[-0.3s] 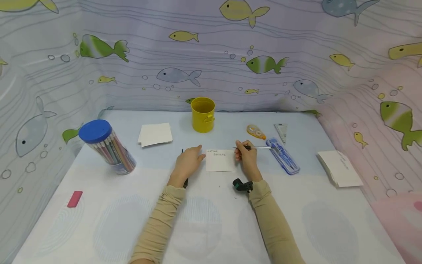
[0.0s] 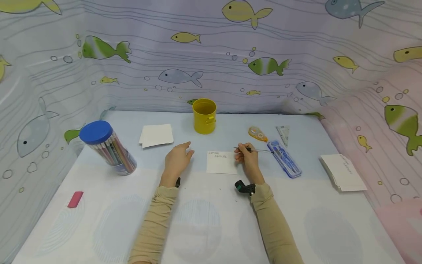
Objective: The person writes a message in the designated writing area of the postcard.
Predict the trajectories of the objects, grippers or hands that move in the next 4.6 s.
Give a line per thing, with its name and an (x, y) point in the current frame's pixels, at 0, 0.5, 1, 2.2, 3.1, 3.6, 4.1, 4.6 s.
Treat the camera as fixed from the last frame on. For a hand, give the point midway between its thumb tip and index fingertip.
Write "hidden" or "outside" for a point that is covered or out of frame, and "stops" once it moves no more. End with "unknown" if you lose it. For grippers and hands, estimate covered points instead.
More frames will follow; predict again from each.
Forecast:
clear ballpoint pen: (254, 150) (252, 150) (252, 150) (243, 151) (237, 152) (235, 152) stops
black pen cap: (183, 155) (184, 154) (188, 156) (211, 154) (215, 153) (218, 153) stops
left hand: (189, 148) (182, 155) (184, 157) (209, 155) (213, 154) stops
right hand: (236, 146) (234, 147) (235, 146) (227, 148) (220, 150) stops

